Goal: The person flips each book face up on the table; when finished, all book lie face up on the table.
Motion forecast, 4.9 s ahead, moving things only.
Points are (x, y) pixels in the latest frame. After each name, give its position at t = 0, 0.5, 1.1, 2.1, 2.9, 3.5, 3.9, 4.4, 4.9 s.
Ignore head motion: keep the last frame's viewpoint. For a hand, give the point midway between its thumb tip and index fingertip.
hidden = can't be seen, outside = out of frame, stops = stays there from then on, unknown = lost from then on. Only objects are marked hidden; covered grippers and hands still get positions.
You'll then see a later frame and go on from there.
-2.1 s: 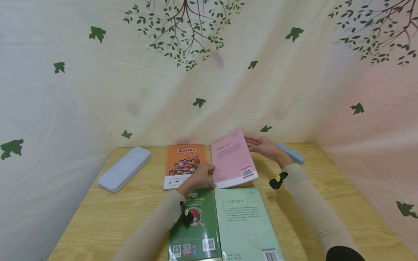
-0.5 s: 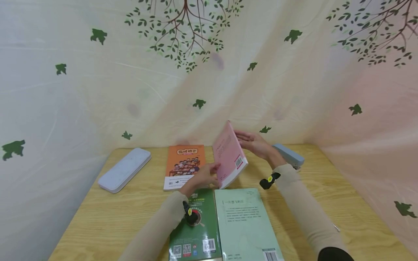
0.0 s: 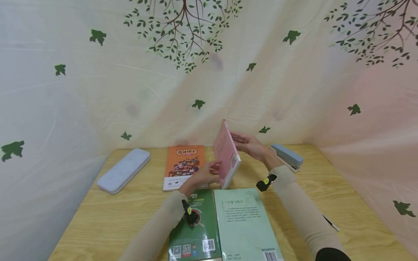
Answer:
pink illustrated book: (227, 154) (222, 151) (220, 153) (211, 156) (206, 159) (204, 160) (203, 161) (204, 162) (207, 162)
left hand: (223, 171) (224, 162) (221, 153) (209, 150) (200, 155) (194, 160) (190, 163) (190, 165) (191, 167)
right hand: (232, 139) (226, 141) (222, 145) (211, 153) (211, 156) (211, 156) (211, 156) (212, 156) (216, 156)

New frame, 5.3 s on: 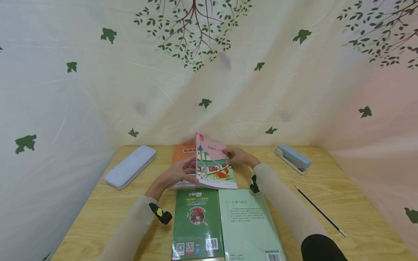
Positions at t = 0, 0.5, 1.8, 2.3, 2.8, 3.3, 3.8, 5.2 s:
pink illustrated book: (214, 162) (219, 162) (225, 164) (225, 164) (228, 164) (231, 165) (231, 165) (235, 165)
left hand: (200, 167) (204, 168) (210, 170) (210, 171) (212, 172) (215, 173) (215, 174) (218, 175)
right hand: (223, 156) (228, 156) (235, 157) (235, 156) (237, 156) (241, 157) (240, 157) (244, 157)

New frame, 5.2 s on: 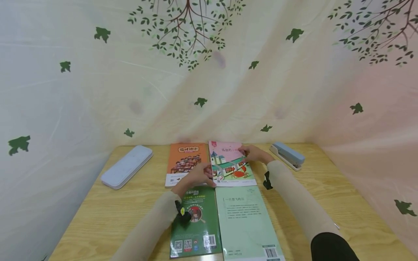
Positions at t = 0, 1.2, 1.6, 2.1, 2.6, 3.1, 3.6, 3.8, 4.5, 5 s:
left hand: (215, 174) (218, 179) (216, 181) (217, 181) (216, 176) (210, 172) (188, 180) (182, 186) (172, 207) (173, 218)
right hand: (240, 155) (240, 154) (240, 154) (240, 154) (240, 154) (238, 153) (226, 160) (222, 165) (210, 190) (210, 197)

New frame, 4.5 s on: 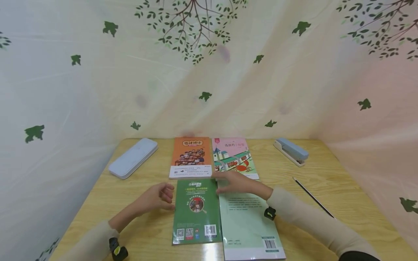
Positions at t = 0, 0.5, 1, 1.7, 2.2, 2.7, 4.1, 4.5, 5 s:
left hand: (175, 199) (176, 209) (176, 210) (173, 210) (171, 211) (171, 211) (175, 210) (177, 210) (182, 209)
right hand: (213, 184) (213, 190) (212, 191) (211, 192) (208, 191) (209, 191) (209, 183) (208, 180) (207, 175)

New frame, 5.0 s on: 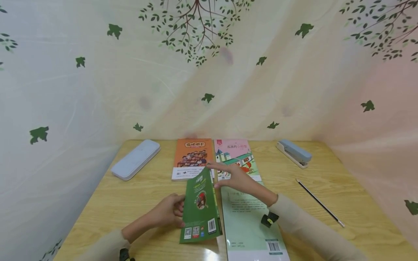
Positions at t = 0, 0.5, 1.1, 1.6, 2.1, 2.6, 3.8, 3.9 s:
Sherlock Holmes book with dark green back cover: (201, 206) (203, 205) (204, 203) (199, 202) (195, 202) (191, 204) (184, 204) (183, 204)
left hand: (185, 211) (192, 210) (200, 207) (199, 191) (193, 183) (186, 182) (173, 186) (172, 186)
right hand: (210, 176) (207, 173) (203, 170) (199, 169) (197, 173) (192, 180) (196, 189) (196, 190)

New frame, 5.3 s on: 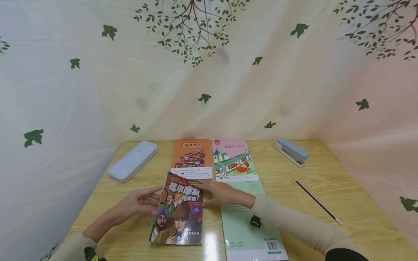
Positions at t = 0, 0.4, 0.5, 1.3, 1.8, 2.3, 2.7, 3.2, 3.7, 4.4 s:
Sherlock Holmes book with dark green back cover: (180, 208) (182, 209) (183, 209) (185, 210) (185, 210) (188, 211) stops
left hand: (161, 198) (162, 199) (163, 200) (165, 201) (165, 202) (168, 203) stops
right hand: (198, 195) (200, 195) (201, 195) (202, 194) (202, 194) (204, 194) stops

